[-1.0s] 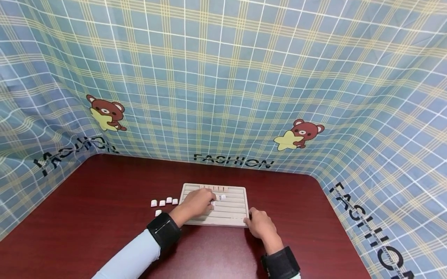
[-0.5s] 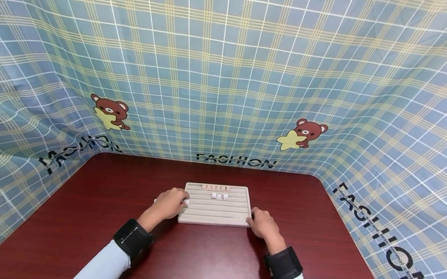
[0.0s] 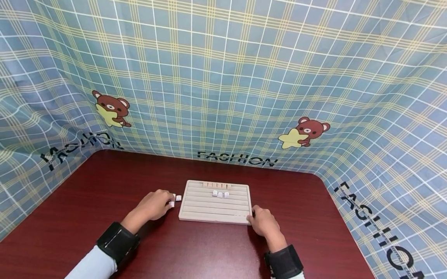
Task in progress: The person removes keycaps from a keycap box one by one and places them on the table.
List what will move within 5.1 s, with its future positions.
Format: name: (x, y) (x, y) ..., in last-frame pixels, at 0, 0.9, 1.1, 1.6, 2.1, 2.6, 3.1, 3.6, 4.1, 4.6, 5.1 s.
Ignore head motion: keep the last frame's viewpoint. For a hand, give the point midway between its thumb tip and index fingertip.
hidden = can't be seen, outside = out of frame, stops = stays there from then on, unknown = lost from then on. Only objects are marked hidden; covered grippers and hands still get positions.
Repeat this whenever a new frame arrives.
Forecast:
white keycap: (215, 193) (215, 193) (215, 193) (215, 193) (215, 193) (215, 193) (217, 194) (216, 194) (216, 194) (201, 196) (174, 200)
left hand: (172, 205) (169, 209) (170, 209) (187, 202) (208, 197) (215, 195) (215, 196) (215, 196) (215, 196) (200, 198) (174, 202)

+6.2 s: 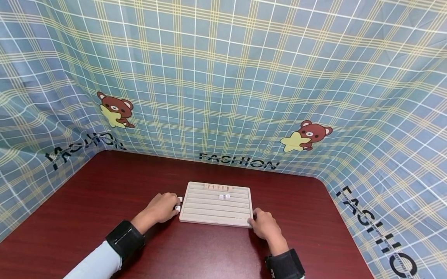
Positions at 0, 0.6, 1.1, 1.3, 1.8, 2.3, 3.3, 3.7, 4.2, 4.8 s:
white keycap: (221, 197) (221, 197) (221, 197) (221, 197) (224, 197) (224, 196) (193, 198) (179, 199) (159, 203) (157, 210)
left hand: (178, 211) (196, 202) (217, 197) (222, 198) (222, 198) (222, 198) (198, 198) (179, 198) (159, 205) (156, 212)

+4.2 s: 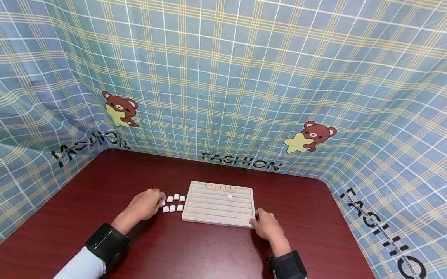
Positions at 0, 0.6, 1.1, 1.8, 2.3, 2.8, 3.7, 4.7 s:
white keycap: (230, 197) (230, 197) (230, 197) (230, 197) (230, 197) (230, 195) hidden (200, 195)
left hand: (162, 204) (159, 211) (165, 208) (210, 197) (226, 194) (232, 197) (230, 198) (202, 197)

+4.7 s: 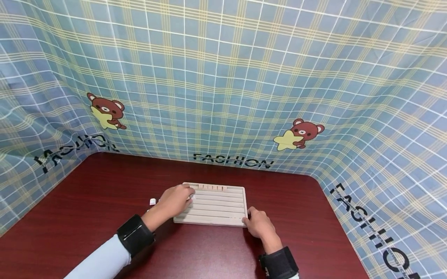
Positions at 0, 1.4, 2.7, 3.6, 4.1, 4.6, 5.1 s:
white keycap: (191, 196) (144, 207) hidden hidden (144, 207) stops
left hand: (193, 198) (145, 209) (177, 190) (203, 183) (204, 188) stops

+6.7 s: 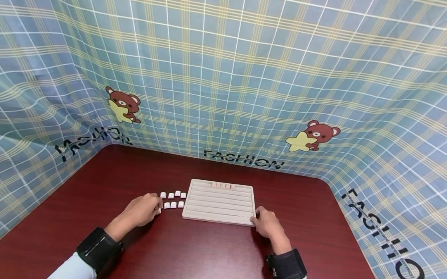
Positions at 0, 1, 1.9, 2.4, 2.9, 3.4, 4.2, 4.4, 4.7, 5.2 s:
cream and orange keycap: (214, 184) (214, 184) (214, 184) (214, 184) (215, 185) (215, 185) (214, 184) (208, 182) (193, 184) (172, 196)
left hand: (159, 212) (165, 210) (210, 187) (215, 186) (214, 186) (214, 185) (211, 185) (206, 184) (191, 187) (173, 197)

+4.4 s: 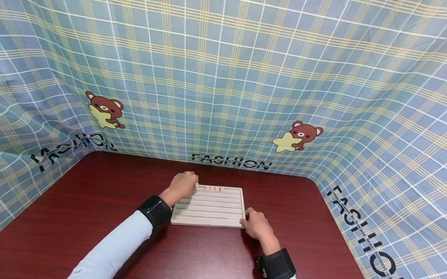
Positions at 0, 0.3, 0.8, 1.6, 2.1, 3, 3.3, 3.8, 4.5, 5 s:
cream and orange keycap: (197, 185) (181, 188) (159, 201) (153, 219) (152, 219) hidden hidden hidden hidden hidden
left hand: (194, 188) (179, 192) (160, 203) (151, 222) (153, 222) (198, 197) (203, 192) stops

